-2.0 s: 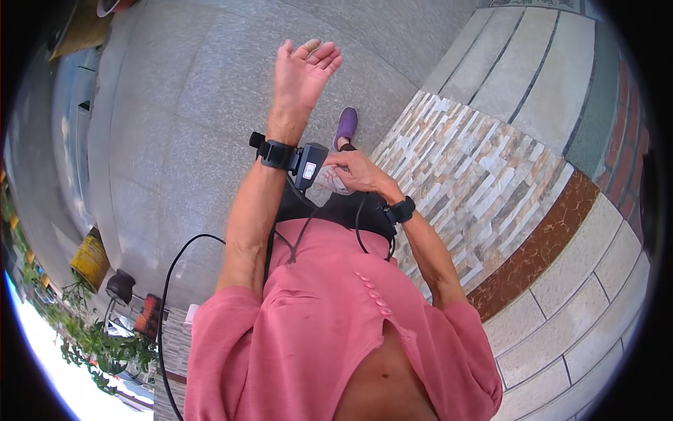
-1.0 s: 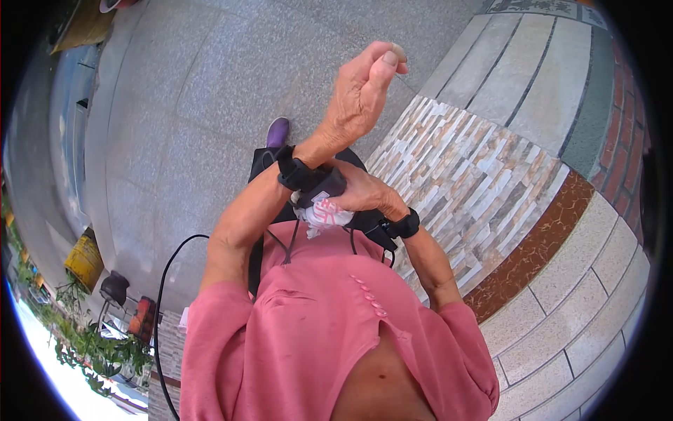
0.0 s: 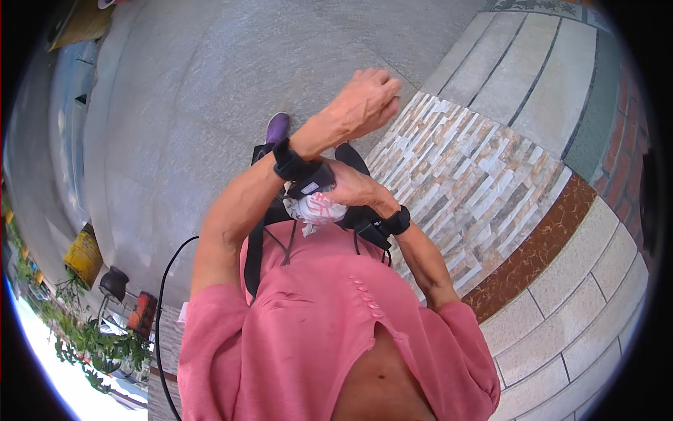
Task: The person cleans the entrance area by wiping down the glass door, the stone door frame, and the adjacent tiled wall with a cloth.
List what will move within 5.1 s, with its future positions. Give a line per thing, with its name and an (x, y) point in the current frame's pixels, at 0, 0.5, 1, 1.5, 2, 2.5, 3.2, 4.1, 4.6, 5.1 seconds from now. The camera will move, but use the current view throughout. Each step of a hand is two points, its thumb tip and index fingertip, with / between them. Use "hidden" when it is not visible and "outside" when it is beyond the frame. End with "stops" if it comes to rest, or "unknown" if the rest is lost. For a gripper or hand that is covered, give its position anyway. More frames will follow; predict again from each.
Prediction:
light gray cloth with red trim: (317, 208) (420, 143) (493, 141) (400, 232) (447, 133) (410, 159) (406, 230) (368, 237) (345, 241) (375, 246)
left hand: (393, 100)/(391, 93) (249, 140)/(244, 141) (235, 149)/(233, 154) (215, 137)/(214, 142) (247, 152)/(245, 160) (238, 151)/(235, 157) (226, 124)/(224, 128) (266, 59)/(259, 61) (380, 168)/(378, 164) (394, 244)/(383, 242)
right hand: (312, 202)/(298, 167) (419, 138)/(411, 130) (494, 162)/(496, 160) (407, 237)/(407, 240) (463, 134)/(464, 133) (410, 173)/(413, 177) (392, 238)/(392, 239) (365, 287)/(364, 289) (339, 259)/(338, 254) (378, 257)/(382, 246)

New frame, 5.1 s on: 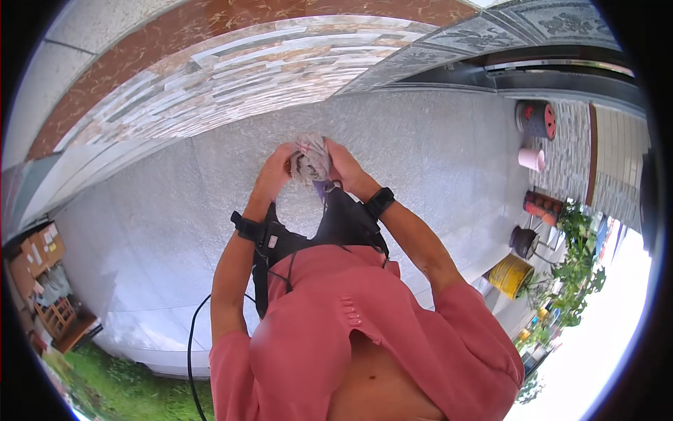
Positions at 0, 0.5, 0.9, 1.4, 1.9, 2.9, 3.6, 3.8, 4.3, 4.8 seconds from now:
light gray cloth with red trim: (310, 158) (335, 153) (356, 164) (385, 149) (416, 80) (334, 88) (388, 79) (356, 86) (383, 85) (340, 95)
left hand: (290, 146)/(301, 146) (326, 138)/(327, 145) (365, 158)/(361, 163) (376, 148)/(370, 148) (276, 146)/(266, 148) (255, 164)/(260, 150) (263, 157)/(268, 146) (259, 158)/(266, 145) (260, 160)/(267, 147) (258, 164)/(263, 150)
right hand: (320, 139)/(306, 142) (358, 159)/(354, 159) (368, 156)/(354, 152) (397, 140)/(382, 138) (410, 87)/(414, 79) (341, 89)/(342, 91) (382, 78)/(385, 82) (360, 90)/(358, 91) (378, 82)/(378, 82) (348, 96)/(345, 99)

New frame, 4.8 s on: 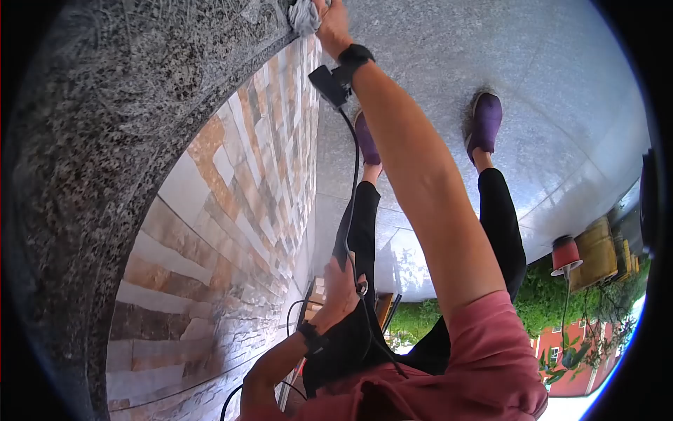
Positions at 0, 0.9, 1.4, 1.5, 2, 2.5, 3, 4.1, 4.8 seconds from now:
light gray cloth with red trim: (304, 16) (313, 62) (304, 107) (296, 111) (83, 385) hidden hidden outside outside
left hand: (361, 279)/(350, 254) (362, 279)/(351, 254) (359, 277)/(347, 252) (360, 277)/(349, 253) (364, 274)/(354, 249) (391, 284)/(373, 259) (408, 257)/(393, 232) (419, 260)/(403, 224) (416, 256)/(398, 221)
right hand: (311, 0)/(321, 0) (308, 68)/(312, 55) (302, 120)/(308, 101) (291, 126)/(297, 105) (143, 402)/(105, 406) unknown

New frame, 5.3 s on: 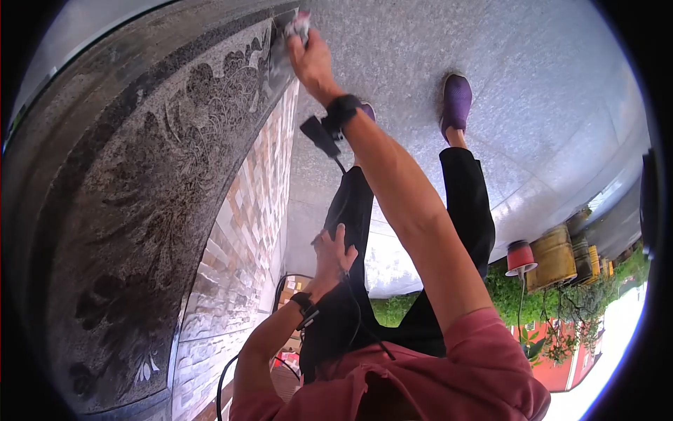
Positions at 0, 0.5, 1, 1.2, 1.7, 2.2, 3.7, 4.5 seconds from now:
light gray cloth with red trim: (299, 27) (294, 55) (290, 28) (253, 35) (56, 197) (245, 6) hidden hidden
left hand: (352, 249)/(340, 227) (353, 251)/(342, 228) (357, 253)/(344, 231) (355, 251)/(343, 229) (357, 251)/(347, 229) (359, 250)/(344, 229) (313, 307)/(313, 299) (312, 309)/(316, 301)
right hand: (285, 44)/(294, 43) (288, 71)/(295, 60) (281, 36)/(287, 36) (242, 49)/(251, 46) (103, 264)/(93, 242) (236, 2)/outside unknown

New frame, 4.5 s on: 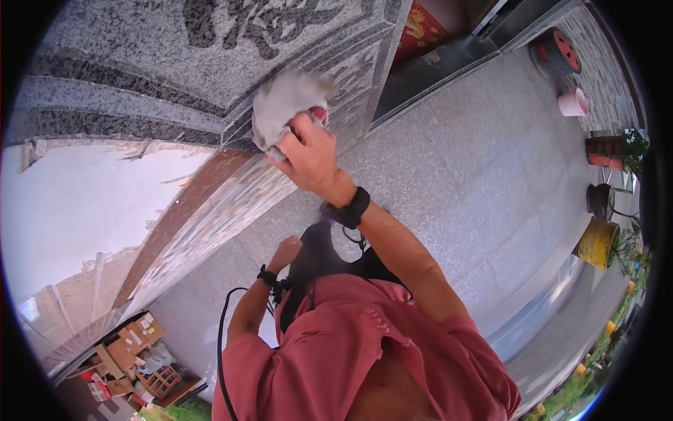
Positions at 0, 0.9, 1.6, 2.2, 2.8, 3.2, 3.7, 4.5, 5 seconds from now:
light gray cloth with red trim: (286, 105) (278, 147) (302, 130) (441, 9) (316, 62) (290, 119) hidden hidden (422, 32)
left hand: (298, 242)/(297, 245) (289, 239)/(289, 242) (296, 237)/(295, 238) (307, 227)/(306, 228) (304, 225)/(304, 229) (309, 221)/(307, 224) (310, 224)/(309, 228) (309, 221)/(307, 225) (304, 232)/(301, 234)
right hand: (274, 155)/(280, 134) (247, 182)/(247, 165) (265, 151)/(273, 139) (393, 12)/(410, 8) (260, 112)/(291, 67) (254, 171)/(255, 141) unknown

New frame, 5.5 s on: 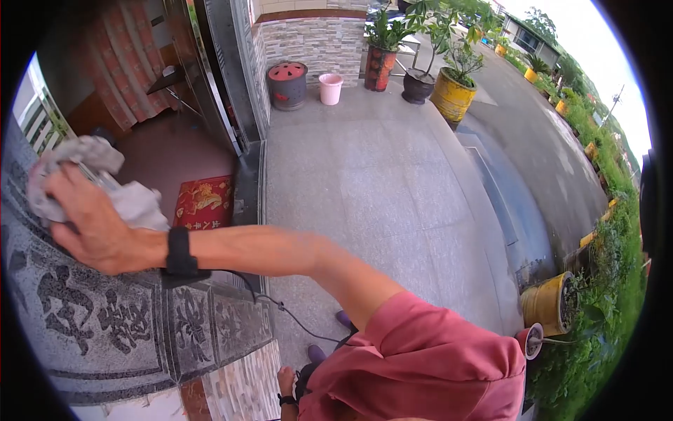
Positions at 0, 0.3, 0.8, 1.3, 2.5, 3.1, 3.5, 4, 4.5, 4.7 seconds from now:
light gray cloth with red trim: (89, 179) (51, 229) (187, 279) (68, 332) (109, 373) (189, 353) hidden (159, 339) hidden (44, 335)
left hand: (289, 367)/(292, 370) (293, 380)/(293, 383) (299, 379)/(299, 381) (301, 384)/(301, 384) (306, 390)/(307, 392) (310, 387)/(311, 390) (302, 384)/(302, 385) (309, 390)/(309, 392) stops
right hand: (76, 238)/(59, 201) (60, 320)/(37, 304) (183, 292)/(172, 282) (75, 373)/(56, 359) (123, 386)/(102, 393) (190, 362)/(179, 358) unknown

